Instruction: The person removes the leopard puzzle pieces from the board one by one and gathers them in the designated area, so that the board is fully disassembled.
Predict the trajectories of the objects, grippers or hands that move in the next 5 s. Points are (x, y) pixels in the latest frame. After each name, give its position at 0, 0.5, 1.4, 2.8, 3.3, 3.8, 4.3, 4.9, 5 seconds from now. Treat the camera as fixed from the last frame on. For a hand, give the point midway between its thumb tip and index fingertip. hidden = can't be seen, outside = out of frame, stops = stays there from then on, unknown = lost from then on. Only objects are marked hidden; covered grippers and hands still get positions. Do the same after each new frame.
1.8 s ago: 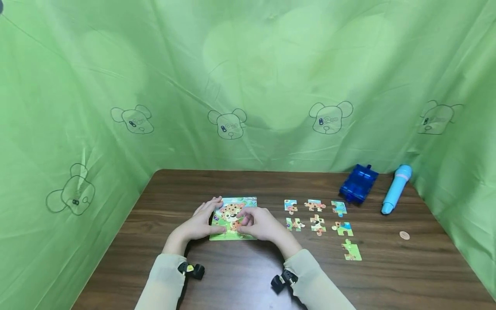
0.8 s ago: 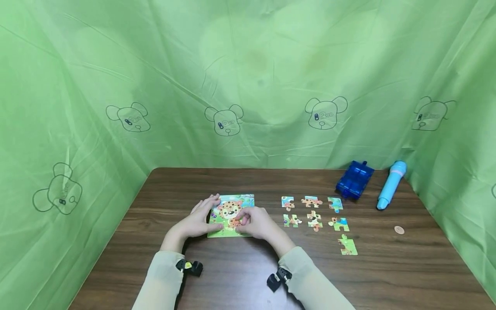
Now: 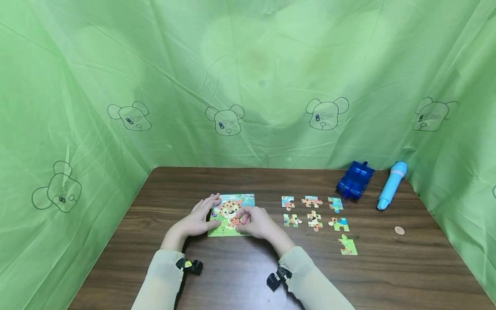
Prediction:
puzzle piece with leopard body and grass: (231, 226) (231, 226) (231, 225) (268, 219) (307, 219) (315, 237) (318, 241) stops
right hand: (235, 227) (235, 227) (235, 225) (267, 216) (312, 216) (321, 233) (323, 239) stops

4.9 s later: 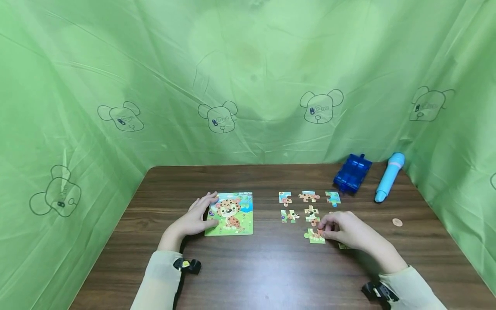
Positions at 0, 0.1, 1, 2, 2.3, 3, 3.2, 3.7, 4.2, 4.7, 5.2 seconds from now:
green grass corner puzzle piece: (213, 230) (213, 230) (213, 230) (213, 230) (213, 230) (213, 228) (214, 227) (215, 223) (215, 224) (215, 224) (242, 219)
right hand: (320, 234) (321, 234) (273, 214) (227, 218) (224, 224) (221, 228) (221, 228) (221, 225) (219, 227) (220, 225) (241, 214)

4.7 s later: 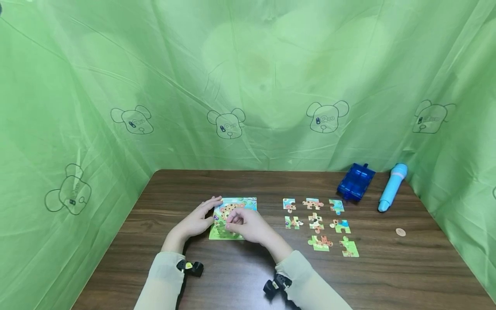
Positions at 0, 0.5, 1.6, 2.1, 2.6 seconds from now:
green grass corner puzzle piece: (221, 227) (248, 223) (295, 236) (296, 241) (296, 242)
right hand: (226, 228) (248, 218) (299, 237) (299, 240) (299, 242)

